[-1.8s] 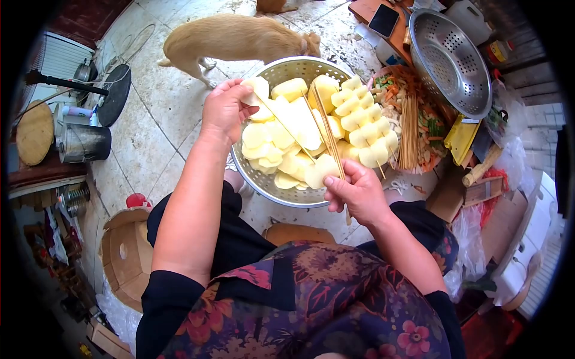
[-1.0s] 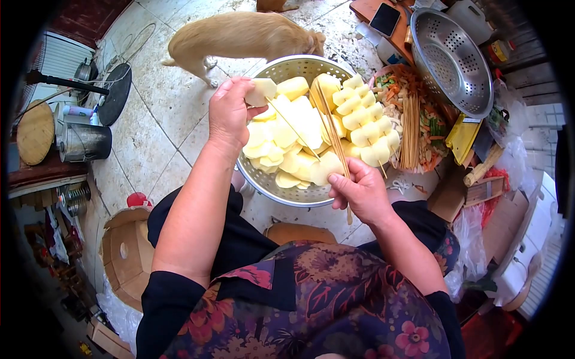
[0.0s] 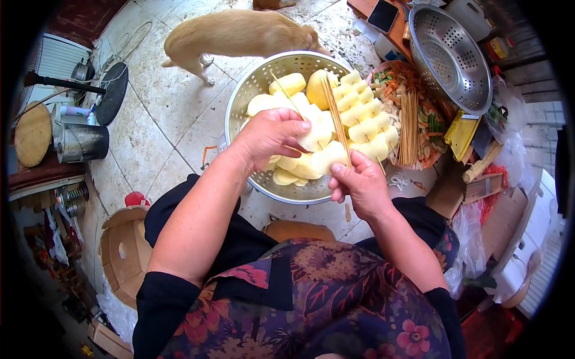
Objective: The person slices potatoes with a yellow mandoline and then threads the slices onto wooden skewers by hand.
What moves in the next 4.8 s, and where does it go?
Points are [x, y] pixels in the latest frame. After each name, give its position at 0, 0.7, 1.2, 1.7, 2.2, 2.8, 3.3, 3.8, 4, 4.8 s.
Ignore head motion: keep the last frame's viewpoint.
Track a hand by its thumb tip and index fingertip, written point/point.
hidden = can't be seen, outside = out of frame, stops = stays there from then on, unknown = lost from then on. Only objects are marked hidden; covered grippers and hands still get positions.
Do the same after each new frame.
bundle of wooden skewers: [339, 130] [343, 128] [330, 137] [328, 138] [331, 136] [330, 133] [345, 126] [340, 128] [339, 129] [331, 134]
wooden skewer with potato slices: [310, 131] [315, 130] [300, 139] [296, 139] [303, 138] [303, 136] [314, 125] [311, 130] [309, 131] [301, 138]
potato slice: [315, 136] [318, 134] [306, 148] [303, 149] [308, 147] [309, 145] [320, 133] [317, 138] [315, 139] [308, 148]
potato slice: hidden hidden [256, 104] [247, 86] [262, 89] [278, 106] [309, 115] [304, 120] [303, 122] [295, 131]
potato slice: hidden hidden hidden hidden hidden hidden hidden hidden [266, 105] [257, 88]
left hand: [308, 123]/[308, 126] [278, 128]/[273, 120] [259, 105]/[259, 100] [238, 78]/[240, 73] [258, 82]/[260, 79] [273, 95]/[276, 99] [280, 101]/[277, 100] [271, 119]/[269, 114] [263, 101]/[262, 98] [249, 82]/[254, 76]
right hand: [335, 164]/[330, 159] [337, 162]/[333, 157] [329, 171]/[325, 166] [328, 175]/[324, 171] [330, 172]/[326, 168] [330, 173]/[325, 168] [339, 163]/[335, 158] unknown

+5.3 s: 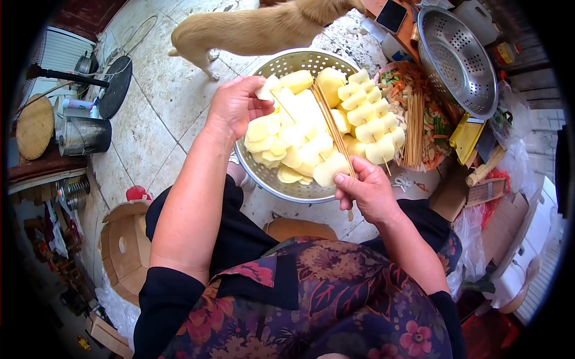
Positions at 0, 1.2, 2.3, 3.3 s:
bundle of wooden skewers: [336, 137] [352, 127] [339, 131] [343, 129]
wooden skewer with potato slices: [307, 139] [320, 127] [308, 136] [312, 131]
potato slice: [314, 149] [327, 135] [317, 147] [321, 144]
potato slice: [302, 131] [314, 120] [302, 130] [307, 126]
potato slice: [268, 88] [304, 102] [291, 115] [297, 110]
potato slice: hidden [294, 135] [267, 88] [283, 97]
left hand: [261, 80]/[264, 80] [286, 137]/[285, 133] [259, 80]/[265, 78] [277, 88]/[278, 93]
right hand: [337, 175]/[331, 170] [347, 165]/[343, 159] [339, 173]/[335, 168] [342, 170]/[337, 165]

